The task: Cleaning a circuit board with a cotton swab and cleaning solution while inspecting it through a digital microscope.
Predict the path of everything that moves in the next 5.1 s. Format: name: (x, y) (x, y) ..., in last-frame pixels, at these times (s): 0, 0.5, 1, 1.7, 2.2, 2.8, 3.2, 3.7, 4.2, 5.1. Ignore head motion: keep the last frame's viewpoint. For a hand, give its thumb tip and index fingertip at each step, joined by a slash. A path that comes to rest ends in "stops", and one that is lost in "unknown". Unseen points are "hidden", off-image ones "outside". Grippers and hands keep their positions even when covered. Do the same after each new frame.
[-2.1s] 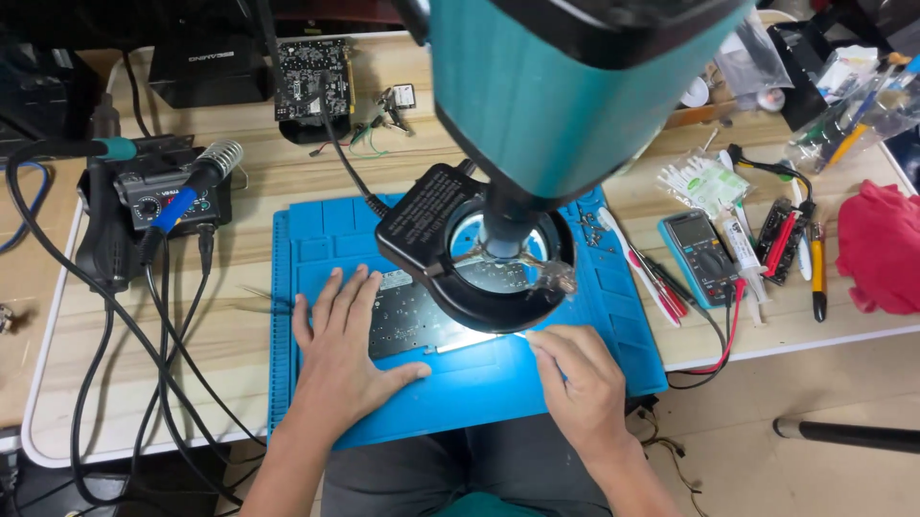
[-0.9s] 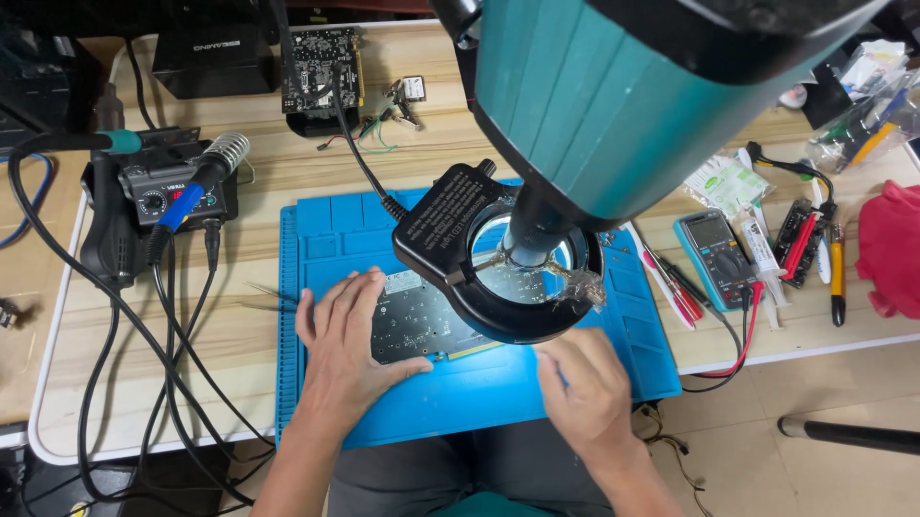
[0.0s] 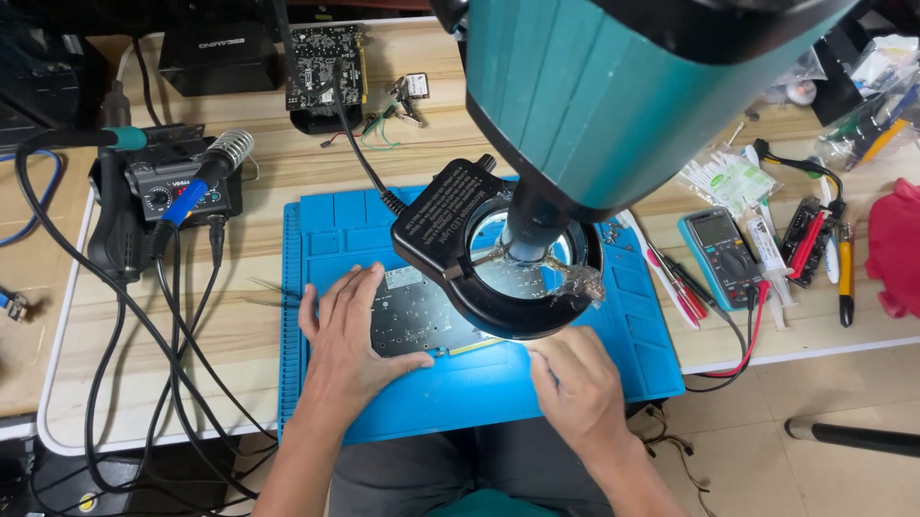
white cotton swab: (529, 345) (559, 336) (556, 336) hidden hidden (629, 297) (644, 293) stops
white and pink toothbrush: (660, 270) (660, 270) (660, 270) (660, 270) (660, 270) (660, 270) (660, 270) (682, 253) (561, 351) (539, 364)
left hand: (432, 364)/(377, 270) (433, 364)/(378, 270) (432, 363)/(379, 270) (432, 361)/(385, 275) (430, 361)/(385, 273) (429, 359)/(390, 274) (428, 357)/(389, 274) (424, 353)/(383, 273) (420, 349)/(377, 271) (414, 351)/(375, 274)
right hand: (544, 344)/(531, 342) (571, 342)/(559, 334) (565, 342)/(556, 335) (563, 337)/(551, 337) (563, 333)/(549, 338) (644, 311)/(638, 301) (651, 244)/(658, 238) (645, 230)/(654, 237) (564, 335)/(555, 328) (536, 346)/(519, 329)

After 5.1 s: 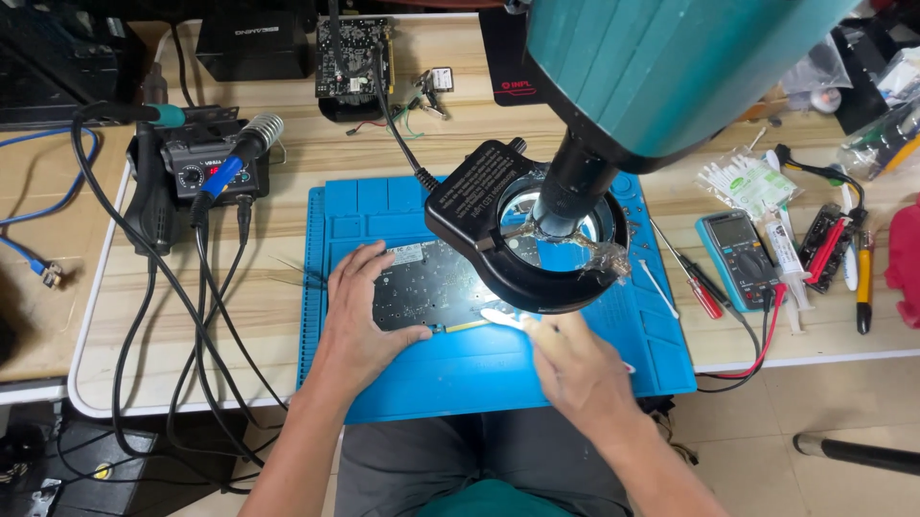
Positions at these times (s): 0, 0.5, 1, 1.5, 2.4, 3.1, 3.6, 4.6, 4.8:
white and pink toothbrush: (558, 340) (570, 333) (536, 334) (557, 332) (524, 320) (582, 324) (577, 329) (574, 335) (604, 328)
right hand: (549, 336)/(532, 319) (563, 327)/(541, 316) (528, 336)/(515, 317) (553, 331)/(534, 317) (508, 322)/(494, 316) (562, 322)/(555, 328) (564, 323)/(555, 332) (569, 326)/(553, 328) (586, 321)/(573, 328)

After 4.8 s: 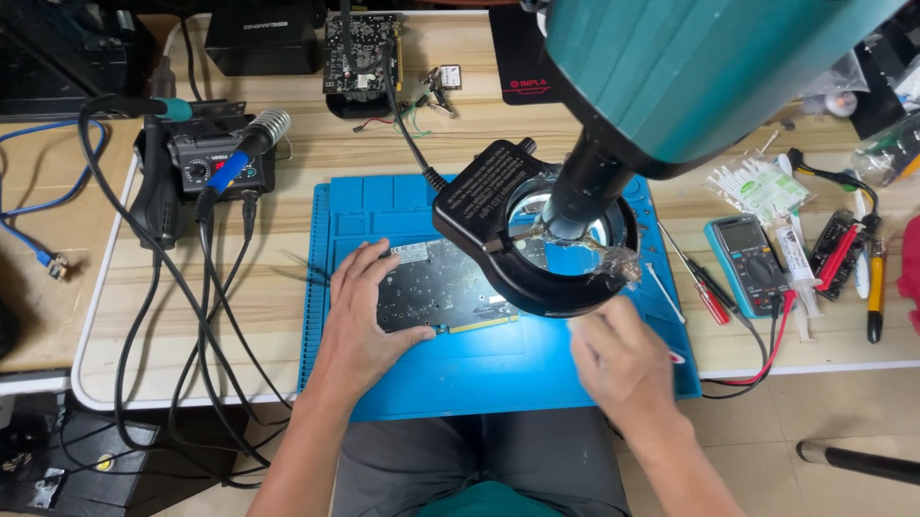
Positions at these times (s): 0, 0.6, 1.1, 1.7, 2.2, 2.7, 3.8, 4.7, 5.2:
white and pink toothbrush: (608, 329) (609, 328) (573, 340) (576, 334) (587, 334) (585, 335) (575, 342) (559, 345) (533, 347)
right hand: (590, 322)/(576, 328) (584, 322)/(569, 320) (569, 331)/(548, 317) (571, 330)/(559, 331) (568, 331)/(560, 315) (573, 329)/(565, 340) (563, 335)/(556, 343) (549, 336)/(537, 335) (516, 338)/(508, 330)

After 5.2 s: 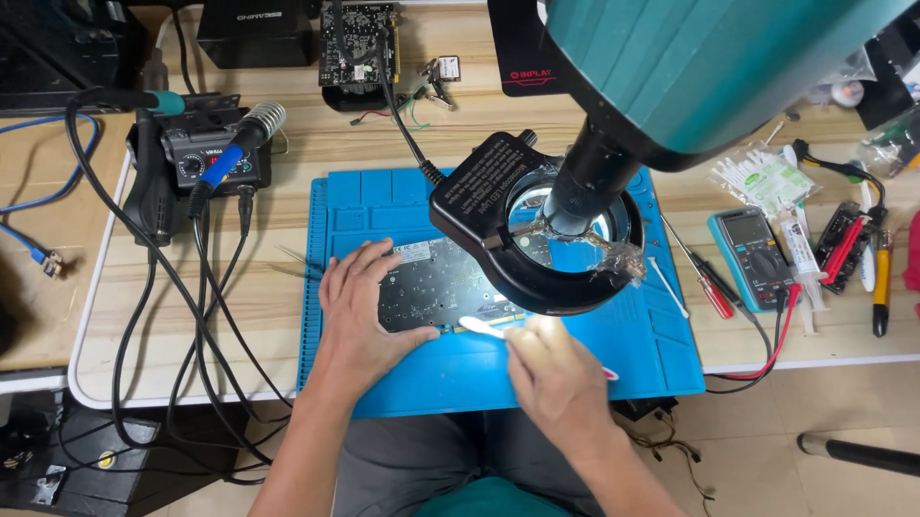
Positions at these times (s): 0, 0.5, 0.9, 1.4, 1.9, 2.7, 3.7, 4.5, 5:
white and pink toothbrush: (538, 348) (591, 333) (599, 332) (616, 328) (615, 335) (580, 319) (570, 294) (558, 280) (550, 311)
left hand: (436, 336)/(400, 259) (438, 337)/(403, 262) (436, 336)/(401, 261) (436, 337)/(402, 262) (436, 334)/(403, 258) (437, 335)/(404, 260) (438, 334)/(404, 259) (437, 336)/(404, 267) (439, 338)/(408, 276)
right hand: (520, 339)/(512, 331) (577, 321)/(562, 307) (581, 322)/(564, 325) (599, 317)/(588, 317) (596, 326)/(584, 314) (566, 313)/(554, 307) (542, 305)/(547, 327) (559, 312)/(551, 302) (534, 304)/(528, 308)

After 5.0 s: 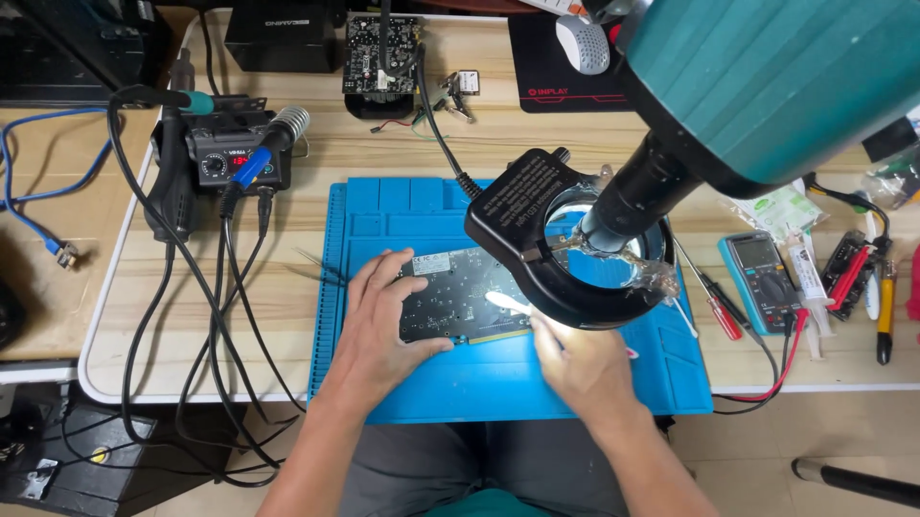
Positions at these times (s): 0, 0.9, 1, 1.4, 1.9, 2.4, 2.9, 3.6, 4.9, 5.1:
white and pink toothbrush: (562, 325) (561, 334) (574, 330) (521, 354) (559, 354) (617, 351) (618, 363) (599, 390) (643, 386) (655, 372)
left hand: (450, 346)/(425, 284) (450, 348)/(422, 290) (450, 348)/(422, 289) (452, 346)/(429, 306) (452, 345)/(431, 312) (450, 343)/(429, 307) (453, 341)/(430, 295) (453, 343)/(428, 295) (452, 342)/(425, 292) (451, 342)/(425, 288)
right hand: (546, 316)/(540, 320) (544, 319)/(538, 321) (557, 320)/(555, 326) (507, 342)/(499, 333) (544, 347)/(539, 344) (594, 336)/(581, 332) (576, 328)/(566, 329) (555, 329)/(548, 335) (586, 300)/(589, 277) (597, 290)/(611, 259)

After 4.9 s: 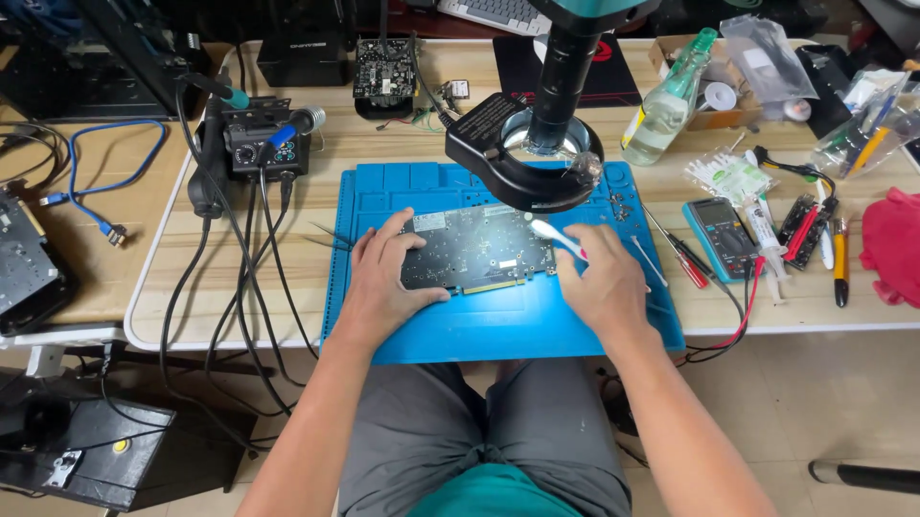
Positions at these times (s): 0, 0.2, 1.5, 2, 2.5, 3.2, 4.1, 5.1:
white and pink toothbrush: (584, 254) (596, 251) (595, 288) stops
left hand: (447, 296)/(422, 247) (446, 297)/(421, 245) (446, 295)/(421, 237) (445, 295)/(421, 238) (441, 291)/(424, 236) (439, 289)/(415, 224) (418, 264)/(386, 212) (411, 262)/(392, 217)
right hand: (563, 254)/(565, 235) (573, 246)/(583, 218) (549, 286)/(534, 289) (543, 285)/(526, 288) (535, 272)/(551, 238) stops

